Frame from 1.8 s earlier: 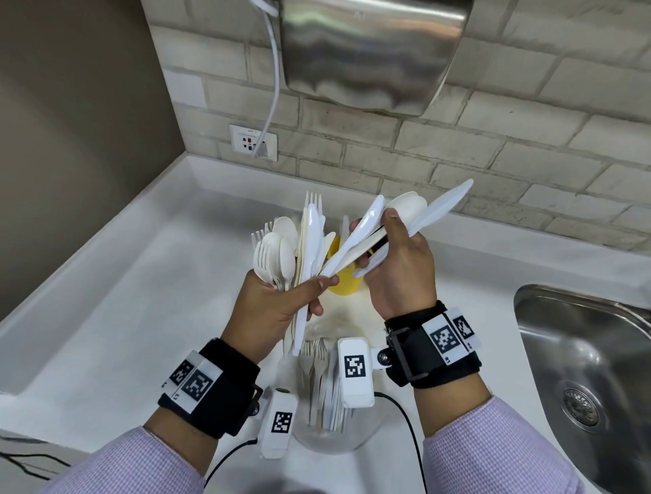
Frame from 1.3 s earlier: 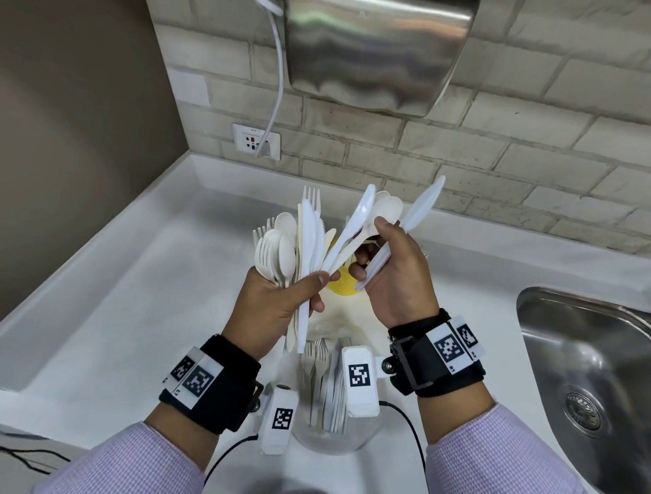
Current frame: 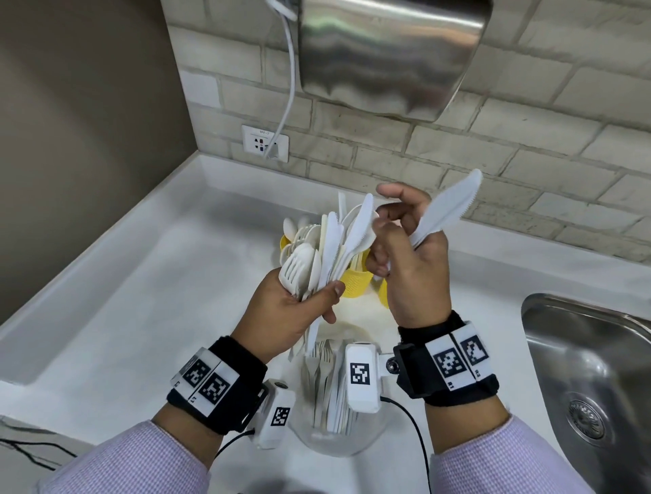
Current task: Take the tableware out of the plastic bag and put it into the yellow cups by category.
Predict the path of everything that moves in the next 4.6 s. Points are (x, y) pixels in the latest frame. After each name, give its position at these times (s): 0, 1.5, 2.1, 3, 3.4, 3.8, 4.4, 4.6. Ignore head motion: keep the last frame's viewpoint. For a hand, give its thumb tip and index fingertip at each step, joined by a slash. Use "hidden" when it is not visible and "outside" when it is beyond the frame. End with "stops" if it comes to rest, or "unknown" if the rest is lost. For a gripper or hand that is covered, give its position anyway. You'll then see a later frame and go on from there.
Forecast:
bunch of mixed white plastic cutlery: (315, 267) (315, 272) (320, 269) (321, 271) (326, 264) (334, 271) (297, 258) (294, 259)
bunch of white plastic knives: (432, 220) (380, 233) (410, 207) (456, 223) (446, 237) (439, 254) (482, 214) (437, 219)
left hand: (337, 284)/(332, 293) (336, 286)/(331, 292) (342, 295)/(335, 294) (348, 295)/(332, 302) (355, 291)/(343, 283) (351, 276)/(344, 251) (327, 265)/(335, 253) (306, 251)/(332, 247)
right hand: (378, 222)/(377, 197) (347, 240)/(342, 223) (381, 226)/(384, 230) (400, 235)/(400, 245) (403, 240)/(406, 255) (437, 235)/(428, 243) (464, 209)/(446, 237) (397, 220)/(401, 239)

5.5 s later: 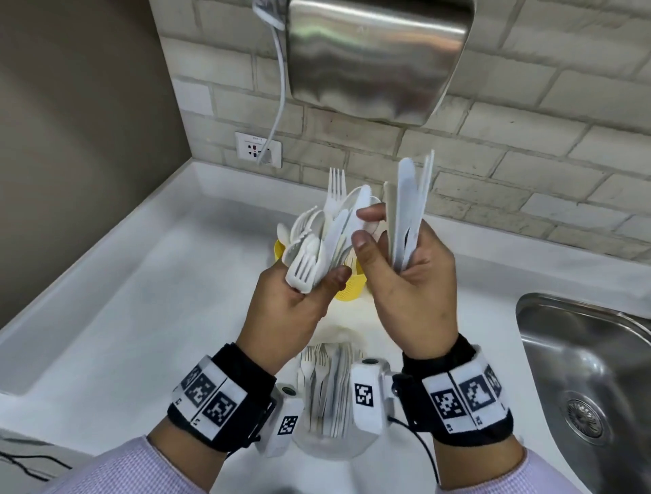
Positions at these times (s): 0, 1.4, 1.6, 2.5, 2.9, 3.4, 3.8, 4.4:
bunch of mixed white plastic cutlery: (316, 255) (320, 266) (325, 266) (329, 266) (331, 266) (324, 260) (235, 262) (182, 375)
bunch of white plastic knives: (406, 222) (372, 212) (372, 210) (404, 202) (399, 203) (467, 211) (412, 245) (317, 267)
left hand: (342, 266)/(336, 281) (340, 280)/(332, 254) (344, 280)/(337, 252) (350, 288)/(348, 277) (348, 284)/(349, 278) (340, 280)/(330, 286) (259, 279)/(244, 293) (176, 411)/(161, 400)
right hand: (364, 234)/(366, 217) (333, 245)/(342, 249) (332, 239)/(346, 248) (365, 219)/(384, 243) (366, 221)/(371, 238) (459, 199)/(449, 200) (400, 241)/(390, 256) (298, 272)/(300, 291)

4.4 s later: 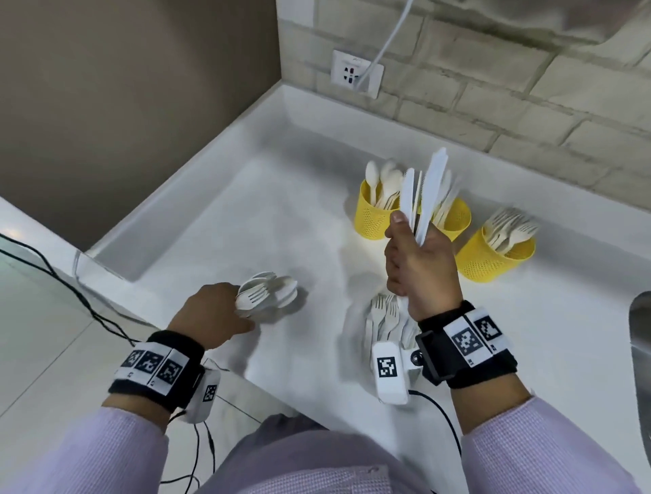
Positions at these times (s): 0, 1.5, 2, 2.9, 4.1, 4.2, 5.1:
bunch of mixed white plastic cutlery: (261, 295) (400, 212) (405, 218) (408, 216) (416, 222) stops
bunch of white plastic knives: (421, 212) (480, 185) (508, 154) (524, 160) (581, 155) (592, 152) outside
left hand: (254, 325)/(243, 313) (435, 239)/(457, 226) (427, 244)/(419, 245) (423, 244)/(413, 244) (434, 258)/(420, 261) (432, 259)/(417, 267) (441, 252)/(421, 266)
right hand: (398, 214)/(396, 236) (432, 212)/(432, 214) (455, 190)/(454, 204) (463, 180)/(473, 204) (533, 166)/(523, 177) (546, 162)/(539, 174) (603, 127)/(581, 160)

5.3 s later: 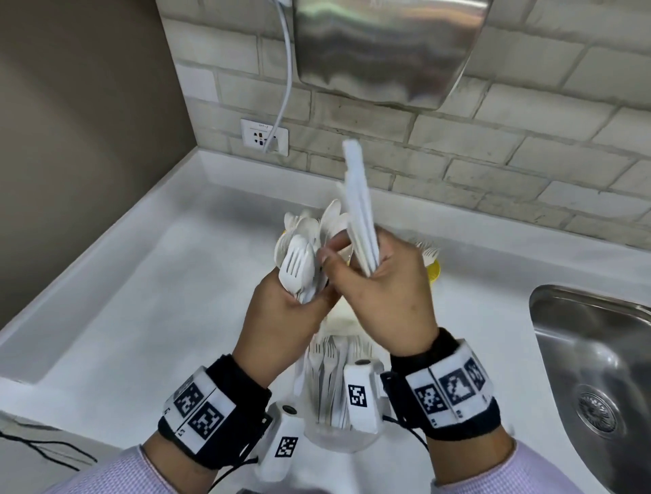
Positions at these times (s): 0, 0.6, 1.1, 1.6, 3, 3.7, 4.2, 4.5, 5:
bunch of mixed white plastic cutlery: (302, 265) (298, 264) (301, 263) (307, 267) (286, 300) (284, 295) (274, 284) (283, 278) (286, 272)
bunch of white plastic knives: (361, 222) (348, 228) (447, 215) (442, 254) (344, 239) (372, 246) (445, 237) (455, 225) (378, 221)
left hand: (341, 281)/(344, 270) (325, 283)/(325, 285) (333, 277)/(319, 298) (344, 279)/(335, 284) (307, 264)/(332, 260) (307, 263)/(326, 264) (297, 258)/(309, 268) (309, 264)/(310, 270) (315, 269)/(318, 273)
right hand: (328, 252)/(335, 253) (324, 258)/(328, 271) (429, 200)/(415, 205) (443, 230)/(430, 227) (307, 251)/(310, 257) (338, 253)/(352, 281) (412, 229)/(398, 248) (428, 213)/(418, 233) (358, 218)/(376, 240)

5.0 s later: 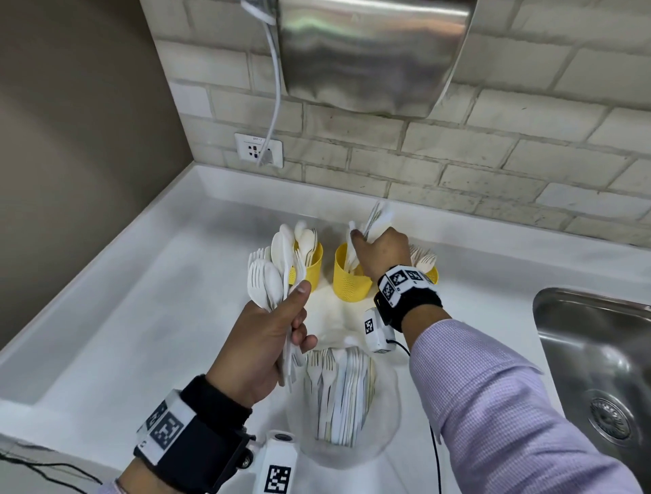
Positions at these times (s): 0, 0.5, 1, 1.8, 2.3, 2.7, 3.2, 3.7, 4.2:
bunch of mixed white plastic cutlery: (277, 287) (282, 289) (289, 290) (300, 293) (301, 293) (298, 296) (296, 298) (290, 292) (291, 292)
bunch of white plastic knives: (368, 232) (351, 243) (342, 246) stops
left hand: (306, 284)/(309, 287) (311, 287)/(311, 292) (325, 294)/(320, 307) (341, 308)/(335, 309) (340, 310)/(331, 318) (337, 310)/(323, 290) (330, 307)/(319, 292) (329, 302)/(318, 300) (332, 301)/(331, 302)
right hand: (353, 228)/(371, 250) (342, 239)/(367, 232) (343, 265)/(342, 269) (335, 272)/(331, 272) (331, 256)/(334, 257) (347, 258)/(352, 263) (346, 262)/(353, 255) (358, 249)/(355, 252) (360, 243)/(353, 255)

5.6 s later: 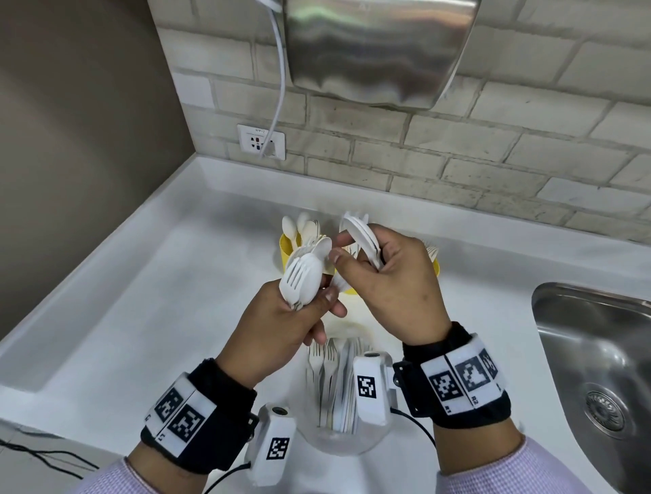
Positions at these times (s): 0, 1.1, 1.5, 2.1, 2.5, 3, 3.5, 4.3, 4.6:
bunch of mixed white plastic cutlery: (303, 279) (315, 291) (317, 292) (317, 291) (313, 278) (318, 276) (315, 270) (322, 282) (323, 283)
bunch of white plastic spoons: (365, 247) (375, 250) (382, 248) (462, 230) (405, 261) (383, 245) (378, 264) (380, 269) (378, 270)
left hand: (331, 288)/(338, 294) (344, 302)/(347, 321) (349, 303)/(352, 324) (346, 302)/(353, 308) (341, 285)/(350, 293) (354, 280)/(359, 294) (345, 275)/(341, 291) (348, 302)/(363, 278) (345, 309)/(366, 269)
right hand: (338, 250)/(340, 248) (356, 248)/(349, 251) (365, 236)/(364, 251) (479, 201)/(461, 210) (384, 246)/(382, 251) (361, 241)/(362, 249) (336, 279)/(348, 264) (340, 276)/(348, 261) (340, 278)/(349, 272)

